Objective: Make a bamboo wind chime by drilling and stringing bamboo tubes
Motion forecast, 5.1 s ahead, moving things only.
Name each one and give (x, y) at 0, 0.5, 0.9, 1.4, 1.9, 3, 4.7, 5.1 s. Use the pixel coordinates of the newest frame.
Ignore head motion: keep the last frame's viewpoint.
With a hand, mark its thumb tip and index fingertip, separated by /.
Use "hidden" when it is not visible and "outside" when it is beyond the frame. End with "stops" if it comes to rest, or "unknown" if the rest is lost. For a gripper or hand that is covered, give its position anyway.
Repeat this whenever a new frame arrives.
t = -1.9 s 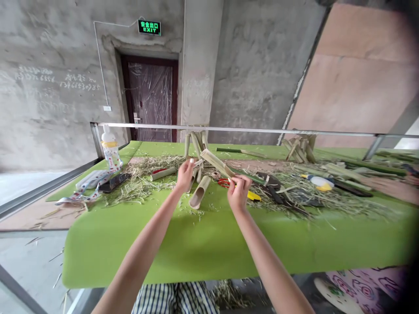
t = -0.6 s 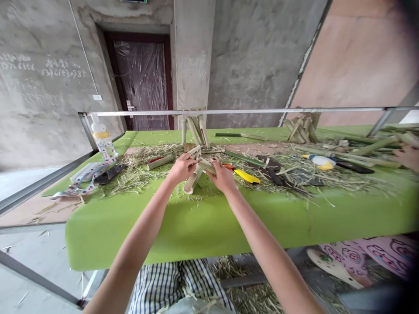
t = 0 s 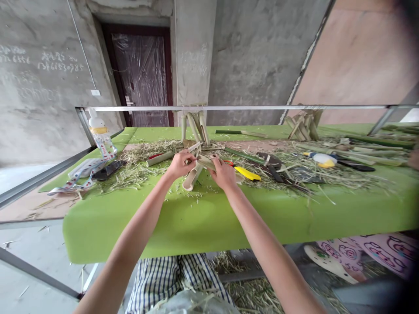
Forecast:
narrow bamboo tube with slanted end: (207, 163) (205, 161) (206, 161) (206, 163) (207, 163) (208, 166) (221, 172) (213, 170)
bamboo crossbar with three strung tubes: (192, 152) (190, 153) (189, 153) (190, 153) (192, 152) (192, 151) (189, 156) (185, 147)
left hand: (196, 162)/(196, 164) (200, 158)/(194, 167) (200, 160)/(195, 167) (197, 156)/(195, 166) (194, 161)/(198, 159) (195, 162)/(197, 161) (188, 156)/(186, 155) unknown
right hand: (210, 167)/(211, 161) (213, 168)/(212, 162) (212, 169)/(211, 162) (208, 167)/(211, 161) (204, 169)/(209, 164) (205, 171)/(208, 164) (219, 167)/(222, 162) (218, 165)/(221, 161)

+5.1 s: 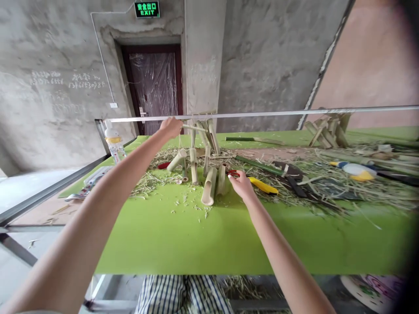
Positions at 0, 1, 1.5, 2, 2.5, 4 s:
narrow bamboo tube with slanted end: (221, 179) (221, 179) (221, 179) (223, 185) hidden (183, 192)
bamboo crossbar with three strung tubes: (193, 156) (177, 126) (173, 153) (174, 167) stops
right hand: (229, 175)/(233, 171) (227, 177)/(230, 174) (227, 178)/(230, 175) (223, 182)/(224, 179) unknown

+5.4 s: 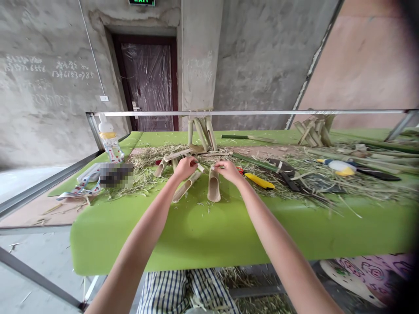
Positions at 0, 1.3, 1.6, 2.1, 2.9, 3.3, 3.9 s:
narrow bamboo tube with slanted end: (187, 185) (186, 185) (186, 185) (186, 185) (183, 161) (162, 157) (168, 165)
yellow-handled knife: (259, 181) (259, 181) (259, 181) (259, 181) (239, 147) (181, 139) (179, 174)
left hand: (197, 165)/(199, 165) (195, 164)/(198, 168) (193, 163)/(194, 168) (176, 155)/(178, 164) (187, 158)/(185, 153) (162, 146)/(164, 147) (166, 152)/(171, 153)
right hand: (213, 168)/(212, 169) (212, 168)/(212, 170) (211, 168)/(212, 171) (238, 167)/(244, 164) (241, 154)/(244, 153) (190, 143)/(188, 149) (179, 176)/(181, 179)

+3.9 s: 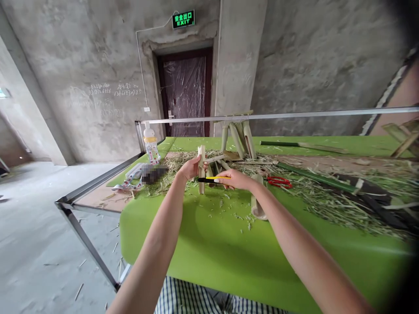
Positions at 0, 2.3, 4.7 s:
narrow bamboo tube with slanted end: (202, 169) (211, 167) (188, 183)
yellow-handled knife: (219, 179) (278, 177) (284, 189)
left hand: (200, 156)/(206, 157) (215, 172)/(216, 162) unknown
right hand: (215, 181)/(215, 184) (279, 186)/(276, 181) (267, 207)/(255, 193)

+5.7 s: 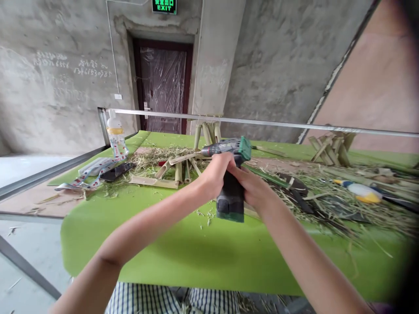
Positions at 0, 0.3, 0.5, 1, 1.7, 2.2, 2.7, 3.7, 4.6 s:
wide bamboo tube with slanted end: (250, 211) (250, 211) (219, 191) (205, 199) (198, 182) (194, 190) (192, 192) stops
green and black cordless drill: (230, 170) (261, 178) (262, 171) (261, 175) (266, 173) (268, 184) (261, 176) (246, 156) (245, 157)
left hand: (237, 160)/(234, 161) (224, 180)/(230, 168) (244, 224)/(253, 203) (204, 206)/(219, 212) (192, 193)/(206, 173) (194, 200)/(201, 184) (193, 199)/(199, 192) stops
right hand: (218, 160)/(215, 164) (251, 167)/(247, 169) (257, 169)/(250, 169) (252, 176)/(252, 178) (254, 180)/(256, 185) (262, 199)/(261, 198) (251, 188)/(263, 204) (238, 165)/(245, 172) (238, 167)/(247, 171)

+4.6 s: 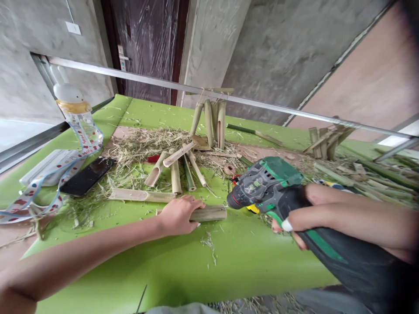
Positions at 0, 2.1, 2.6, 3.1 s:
wide bamboo tube with slanted end: (194, 214) (193, 214) (189, 202) (202, 176)
green and black cordless drill: (288, 202) hidden hidden (265, 230)
left hand: (194, 223)/(203, 211) (194, 221)/(202, 212) (194, 205)/(199, 193) (198, 187)/(209, 169)

